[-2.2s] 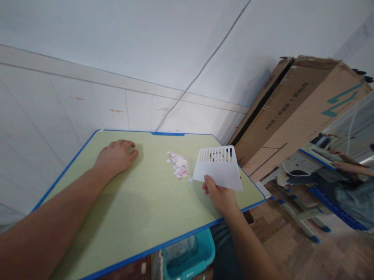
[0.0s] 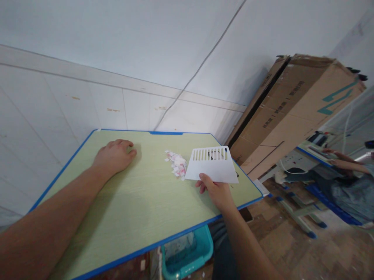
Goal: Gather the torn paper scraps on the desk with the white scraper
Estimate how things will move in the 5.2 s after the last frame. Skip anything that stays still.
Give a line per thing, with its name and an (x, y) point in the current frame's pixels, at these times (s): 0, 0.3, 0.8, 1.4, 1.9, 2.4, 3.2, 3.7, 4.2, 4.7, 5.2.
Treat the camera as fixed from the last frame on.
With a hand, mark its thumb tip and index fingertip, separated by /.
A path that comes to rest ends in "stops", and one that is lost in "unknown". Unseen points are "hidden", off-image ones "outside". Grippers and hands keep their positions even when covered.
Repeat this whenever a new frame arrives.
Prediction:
small white paper scrap: (183, 178) (184, 179) (189, 175) (186, 174) (182, 177) (182, 178) (190, 172) (188, 175) (188, 175) (186, 177) (184, 178)

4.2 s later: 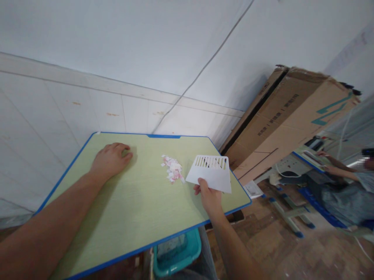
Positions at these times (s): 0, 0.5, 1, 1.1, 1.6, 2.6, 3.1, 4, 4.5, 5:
white slotted plastic scraper: (210, 173) (207, 172) (204, 172) (206, 172) (206, 174) (168, 152) (167, 152) (211, 162) (208, 167) (211, 172)
left hand: (130, 152)/(128, 150) (130, 152)/(127, 150) (130, 153)/(128, 151) (130, 153)/(128, 151) (133, 151)/(131, 148) (165, 172)/(160, 142) (163, 171)/(158, 142) (164, 170)/(161, 148) (153, 161)/(150, 153) (150, 161)/(146, 153)
right hand: (199, 178)/(196, 189) (196, 178)/(194, 190) (193, 178)/(191, 191) (193, 178)/(192, 192) (194, 179)/(194, 191) (207, 169)/(216, 166) unknown

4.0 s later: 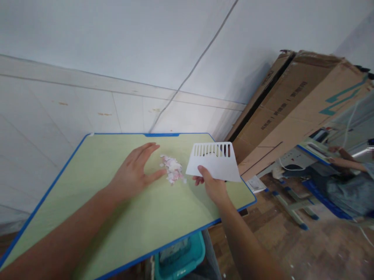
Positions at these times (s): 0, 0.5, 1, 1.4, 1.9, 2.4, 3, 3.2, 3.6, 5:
white slotted plastic scraper: (213, 161) (209, 166) (213, 171) (216, 175) (216, 184) (208, 187) (208, 181) (207, 181) (206, 181) (214, 191)
small white paper scrap: (185, 180) (185, 180) (188, 182) (187, 183) (188, 194) (178, 195) (178, 194) (178, 194) (178, 200) (181, 215)
left hand: (162, 171)/(158, 147) (151, 162)/(147, 153) (148, 162)/(144, 153) (144, 160)/(138, 153) (146, 159)/(138, 153) (145, 161)/(140, 157) (146, 161)/(141, 157) stops
right hand: (195, 167)/(195, 176) (195, 170)/(197, 184) (198, 175)/(200, 189) (201, 174)/(200, 192) (200, 185)/(201, 203) (189, 189)/(192, 206) (192, 189)/(192, 203) (192, 190)/(192, 204) (193, 192)/(194, 205) (199, 203)/(201, 219)

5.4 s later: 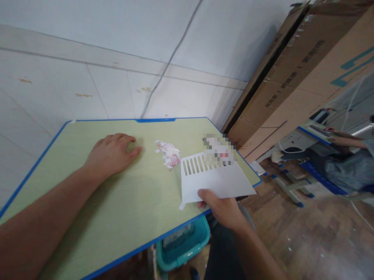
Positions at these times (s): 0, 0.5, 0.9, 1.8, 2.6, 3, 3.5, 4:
white slotted plastic scraper: (213, 176) (213, 178) (213, 179) (211, 181) (222, 157) (212, 154) (213, 144) (207, 142)
small white paper scrap: (182, 207) (184, 213) (186, 217) (186, 223) hidden hidden hidden hidden
right hand: (199, 191)/(204, 205) (200, 194)/(205, 205) (200, 195)/(207, 209) (200, 199)/(206, 210) (204, 165)/(205, 175) (196, 164)/(198, 174) (198, 154)/(197, 163) (195, 153)/(195, 161)

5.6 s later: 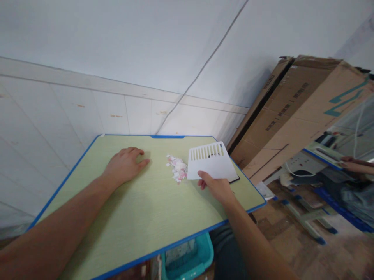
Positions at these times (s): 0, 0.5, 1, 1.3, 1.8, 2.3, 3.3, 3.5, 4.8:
white slotted plastic scraper: (210, 162) (213, 164) (214, 166) (212, 167) (210, 170) (213, 171) (200, 182) (194, 187) (192, 207)
right hand: (197, 172)/(200, 182) (203, 177)/(202, 185) (202, 175)/(202, 183) (200, 177)/(201, 186) (200, 182)/(200, 192) (200, 181)/(201, 193) (187, 196)/(192, 212) (183, 201)/(187, 219) (175, 229)/(178, 250)

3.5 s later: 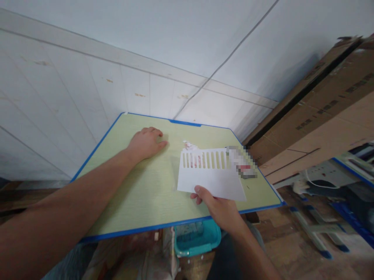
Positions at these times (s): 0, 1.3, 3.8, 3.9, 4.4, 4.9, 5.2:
white slotted plastic scraper: (209, 173) (205, 190) (211, 147) (227, 139) (199, 129) (197, 135) (200, 135)
small white paper scrap: hidden hidden hidden hidden (183, 147) (180, 153) (180, 156)
right hand: (197, 184)/(198, 200) (188, 206)/(189, 224) (199, 155)/(201, 163) (210, 146)/(209, 154) (190, 140)/(190, 142) (188, 147)/(189, 153) (189, 147)/(192, 154)

